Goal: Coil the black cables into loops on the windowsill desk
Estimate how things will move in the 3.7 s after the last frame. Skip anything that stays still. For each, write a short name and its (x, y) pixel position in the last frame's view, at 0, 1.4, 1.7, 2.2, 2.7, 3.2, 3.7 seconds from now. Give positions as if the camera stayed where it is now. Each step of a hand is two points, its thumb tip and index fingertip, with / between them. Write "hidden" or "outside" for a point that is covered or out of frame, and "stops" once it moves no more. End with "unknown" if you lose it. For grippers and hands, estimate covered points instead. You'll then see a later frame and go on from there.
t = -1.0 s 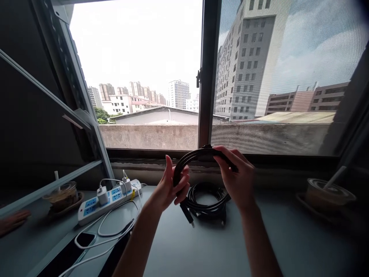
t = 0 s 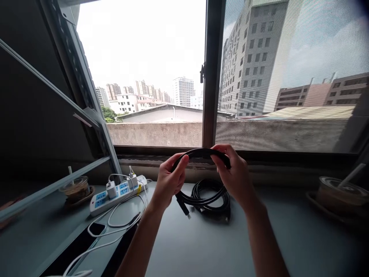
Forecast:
black HDMI cable: (202, 177) (218, 182) (220, 175) (214, 182) (215, 192) (213, 194) (213, 197)
left hand: (190, 157)/(190, 160) (205, 169)/(199, 181) (202, 165)/(201, 175) (201, 175)/(195, 166) (200, 189)/(202, 176) (200, 186)/(202, 179) (198, 188)/(200, 184)
right hand: (213, 155)/(211, 151) (225, 151)/(225, 144) (231, 150)/(234, 143) (221, 165)/(216, 155) (222, 182)/(219, 177) (219, 184)/(218, 178) (226, 184)/(225, 183)

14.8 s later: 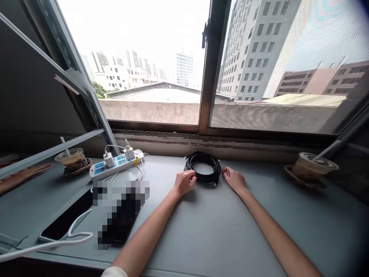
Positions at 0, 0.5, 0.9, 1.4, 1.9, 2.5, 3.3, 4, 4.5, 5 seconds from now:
left hand: (192, 177)/(192, 182) (193, 176)/(193, 181) (193, 174)/(194, 180) (208, 187)/(211, 194) (210, 194)/(213, 200) (204, 194)/(213, 200) (209, 196)/(216, 203) (212, 205)/(219, 211) (219, 181)/(211, 171) (219, 185)/(206, 183)

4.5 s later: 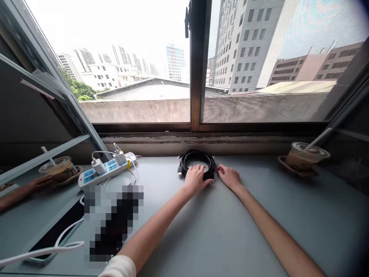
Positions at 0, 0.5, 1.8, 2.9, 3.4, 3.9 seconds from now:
black HDMI cable: (197, 163) (195, 165) (154, 166) (133, 152) (159, 161) (209, 200)
bundle of coiled black cables: (197, 168) (196, 170) (154, 170) stops
left hand: (214, 180)/(206, 170) (214, 184)/(201, 183) (165, 173)/(164, 173) (132, 162)/(134, 157) (179, 180)/(179, 181) (221, 225)/(214, 219)

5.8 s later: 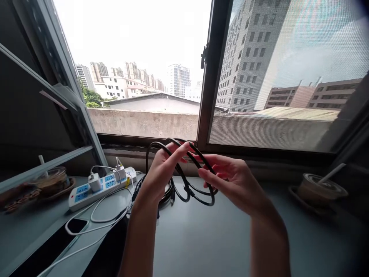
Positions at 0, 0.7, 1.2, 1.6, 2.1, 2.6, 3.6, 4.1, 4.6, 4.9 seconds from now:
black HDMI cable: (184, 169) (191, 167) (186, 164) (186, 171) (201, 168) (195, 149) (202, 158) (200, 166) (207, 161) (213, 154)
left hand: (189, 143)/(194, 147) (164, 135)/(177, 146) (167, 140)/(174, 162) (130, 138)/(133, 155) (113, 144)/(121, 176) (138, 133)/(154, 173) (203, 146)/(201, 169) (200, 148)/(193, 180) (191, 156)/(186, 134) (201, 149)/(192, 125)
right hand: (200, 172)/(194, 158) (238, 149)/(225, 140) (213, 161)/(204, 158) (234, 154)/(222, 143) (297, 160)/(279, 145) (244, 142)/(238, 166) (215, 148)/(213, 135) (202, 166)/(200, 146) (219, 149)/(214, 147) (228, 153)/(222, 147)

